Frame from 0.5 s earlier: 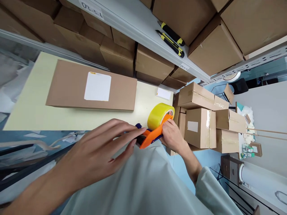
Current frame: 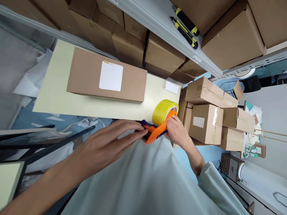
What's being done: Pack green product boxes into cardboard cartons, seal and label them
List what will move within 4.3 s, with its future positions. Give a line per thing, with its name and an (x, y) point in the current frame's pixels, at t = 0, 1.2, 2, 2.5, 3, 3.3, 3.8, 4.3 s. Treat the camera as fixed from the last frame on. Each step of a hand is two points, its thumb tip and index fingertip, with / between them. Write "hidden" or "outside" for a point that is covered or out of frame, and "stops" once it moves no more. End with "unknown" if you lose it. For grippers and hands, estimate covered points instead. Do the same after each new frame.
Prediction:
orange tape dispenser with yellow tape: (161, 121) (148, 125) (158, 104) (157, 102) (156, 103) (156, 103) (147, 112) (154, 112)
long cardboard carton with white label: (108, 76) (108, 76) (108, 76) (108, 76) (102, 72) (105, 71) (118, 72) (123, 73)
left hand: (132, 135)/(153, 131) (124, 126)/(127, 129) (117, 102)/(121, 105) (120, 99)/(121, 99) (130, 95)/(130, 95) (133, 88)/(128, 87) (156, 91)/(155, 81) (157, 94)/(156, 89)
right hand: (164, 126)/(160, 128) (149, 136)/(154, 132) (157, 111)/(160, 107) (155, 108)/(159, 105) (154, 109)/(158, 106) (153, 110)/(157, 107) (144, 118)/(146, 115) (153, 120)/(155, 116)

